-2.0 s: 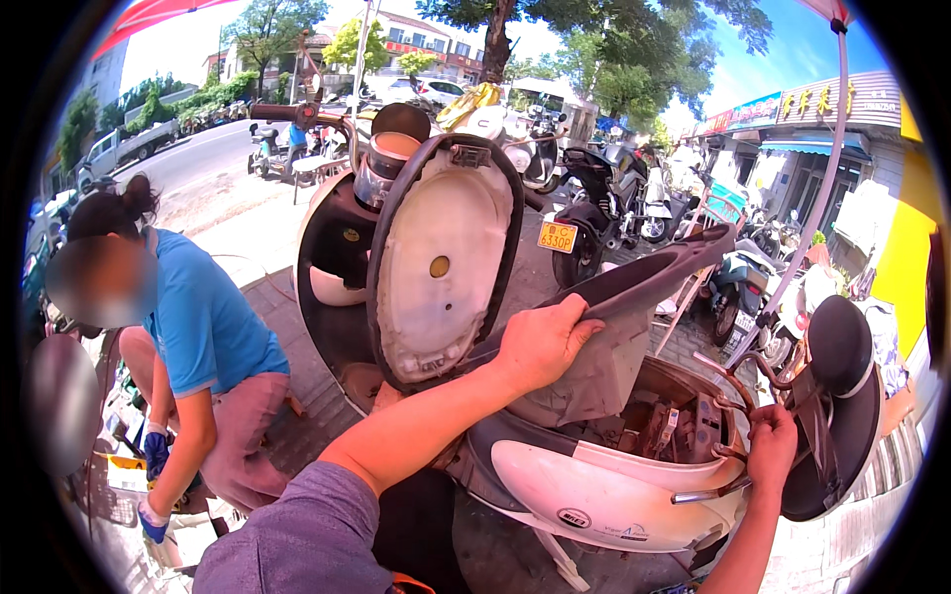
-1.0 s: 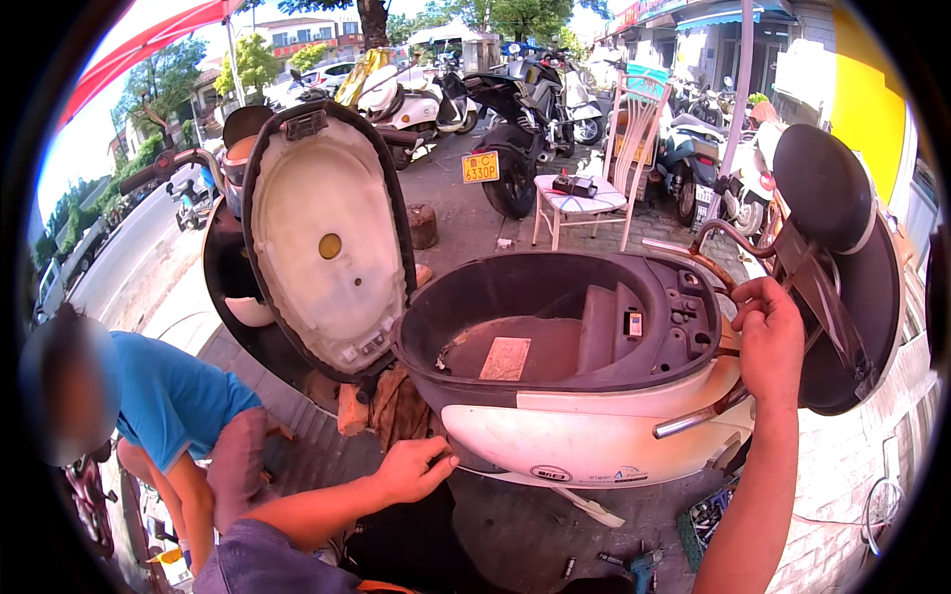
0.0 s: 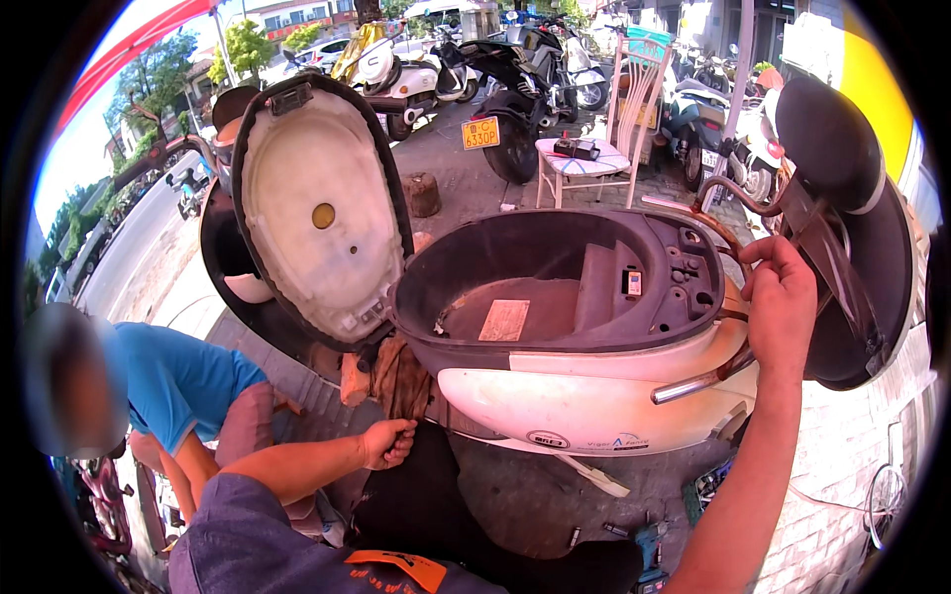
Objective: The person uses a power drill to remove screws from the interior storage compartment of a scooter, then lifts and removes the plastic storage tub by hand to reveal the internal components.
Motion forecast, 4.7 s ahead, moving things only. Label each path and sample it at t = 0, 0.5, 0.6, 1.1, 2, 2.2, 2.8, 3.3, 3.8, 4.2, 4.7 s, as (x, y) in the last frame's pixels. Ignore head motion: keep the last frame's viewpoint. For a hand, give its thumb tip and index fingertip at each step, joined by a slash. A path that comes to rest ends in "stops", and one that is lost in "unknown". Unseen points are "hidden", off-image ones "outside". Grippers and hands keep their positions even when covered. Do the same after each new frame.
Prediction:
right hand: (768, 273)/(749, 260) (767, 272)/(750, 261) (767, 272)/(750, 262) (736, 252)/(729, 245) (732, 244)/(728, 244) (733, 241)/(730, 240) (726, 231)/(724, 221) (730, 242)/(724, 227) (728, 232)/(723, 218) (728, 235)/(724, 221) (733, 235)/(729, 229)

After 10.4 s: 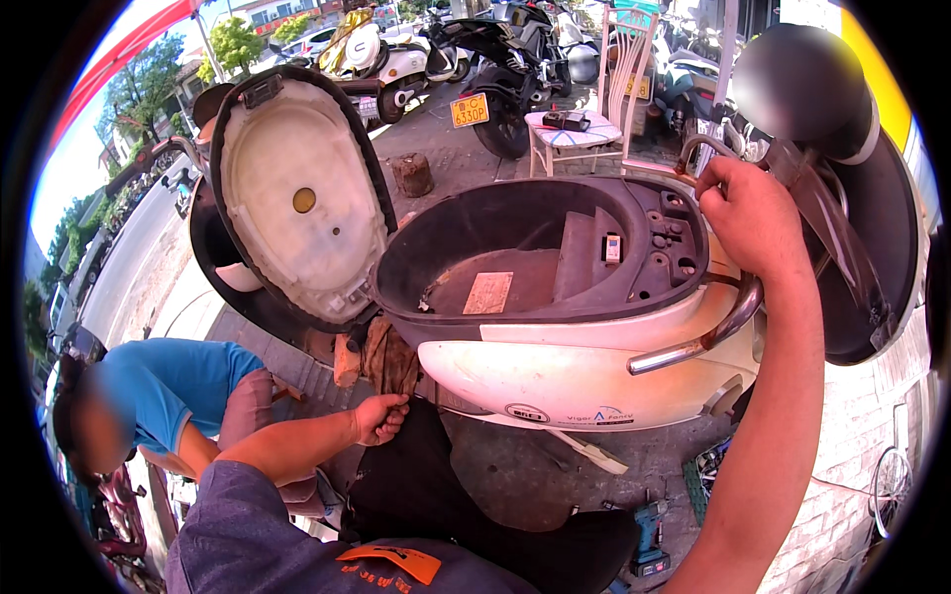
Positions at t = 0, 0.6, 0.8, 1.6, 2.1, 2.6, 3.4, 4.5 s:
dark plastic storage tub: (538, 255) (538, 255) (538, 255) (538, 255) (538, 255) (538, 255) (538, 255) (543, 226)

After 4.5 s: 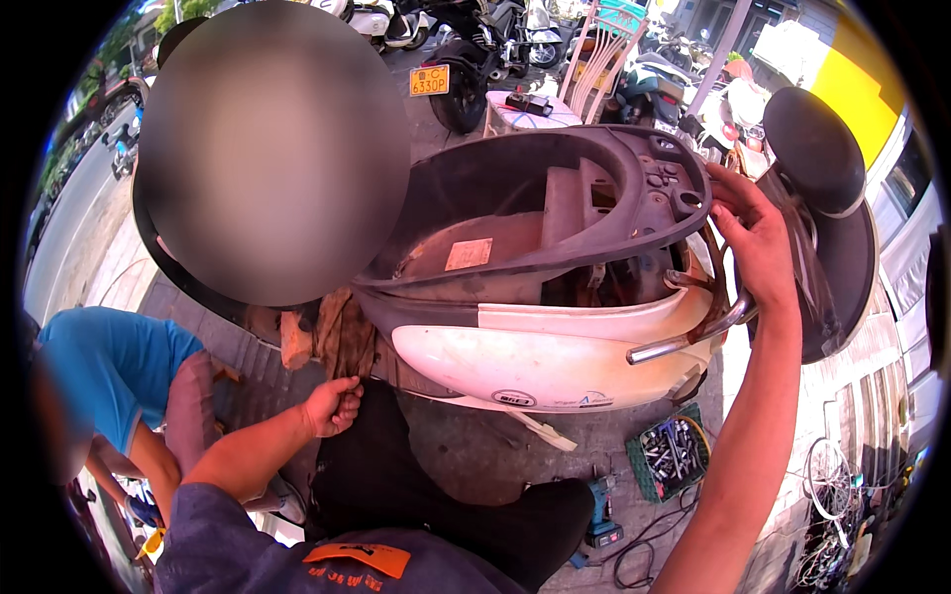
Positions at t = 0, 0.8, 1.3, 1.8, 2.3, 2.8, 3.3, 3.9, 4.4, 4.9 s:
dark plastic storage tub: (532, 212) (525, 211) (528, 210) (502, 211) (453, 152) (280, 141) (247, 169) (248, 190) (241, 176) (235, 162)
left hand: (356, 378)/(354, 394) (355, 378)/(354, 395) (374, 389)/(372, 393) (510, 294)/(499, 252) (431, 113)/(419, 104) (179, 118)/(193, 104) (132, 152)/(150, 133) (120, 176)/(147, 150) (123, 183)/(152, 159) (125, 183)/(151, 160)
right hand: (716, 208)/(709, 169) (719, 204)/(717, 192) (725, 196)/(715, 187) (724, 199)/(713, 189) (704, 201)/(702, 182) (696, 209)/(696, 195) (699, 216)/(697, 205) (705, 220)/(702, 214) stops

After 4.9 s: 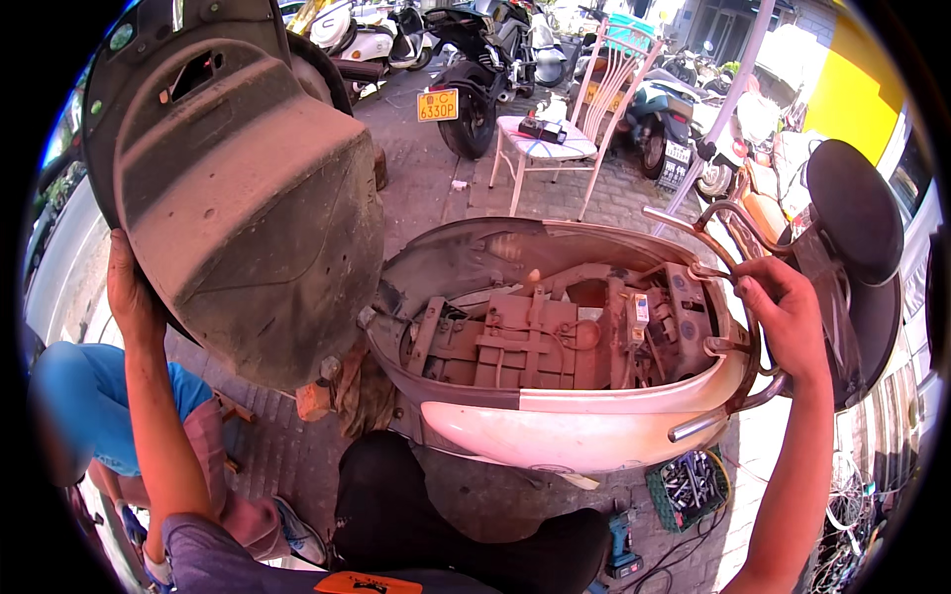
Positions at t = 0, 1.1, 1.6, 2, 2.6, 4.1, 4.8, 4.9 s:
right hand: (745, 285)/(742, 277) (745, 279)/(741, 271) (747, 276)/(742, 267) (773, 271)/(762, 269) (779, 278)/(771, 278) stops

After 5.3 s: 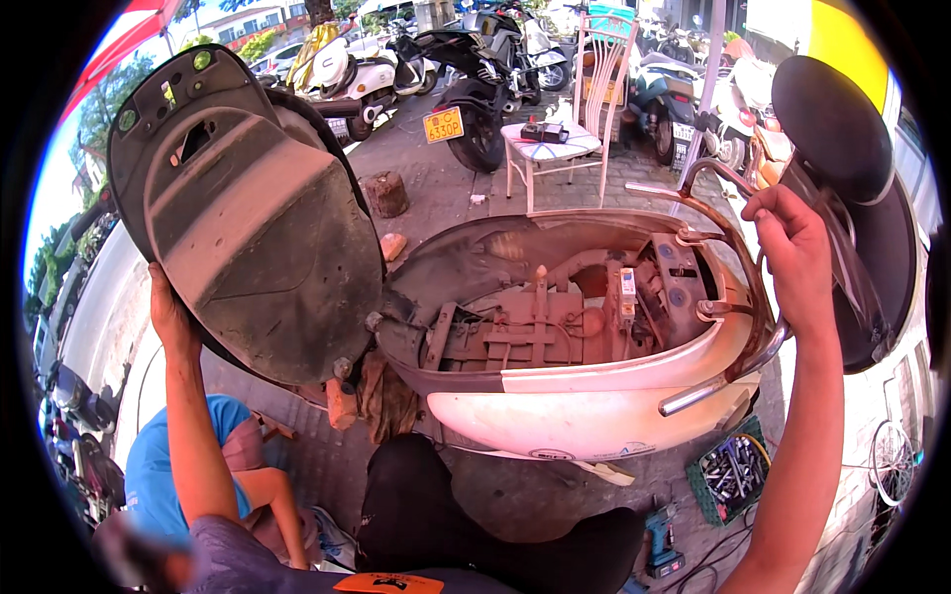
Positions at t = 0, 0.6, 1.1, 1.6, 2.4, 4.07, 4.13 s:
dark plastic storage tub: (250, 223) (248, 221) (250, 219) (251, 220) (252, 220) (263, 253) (264, 256)

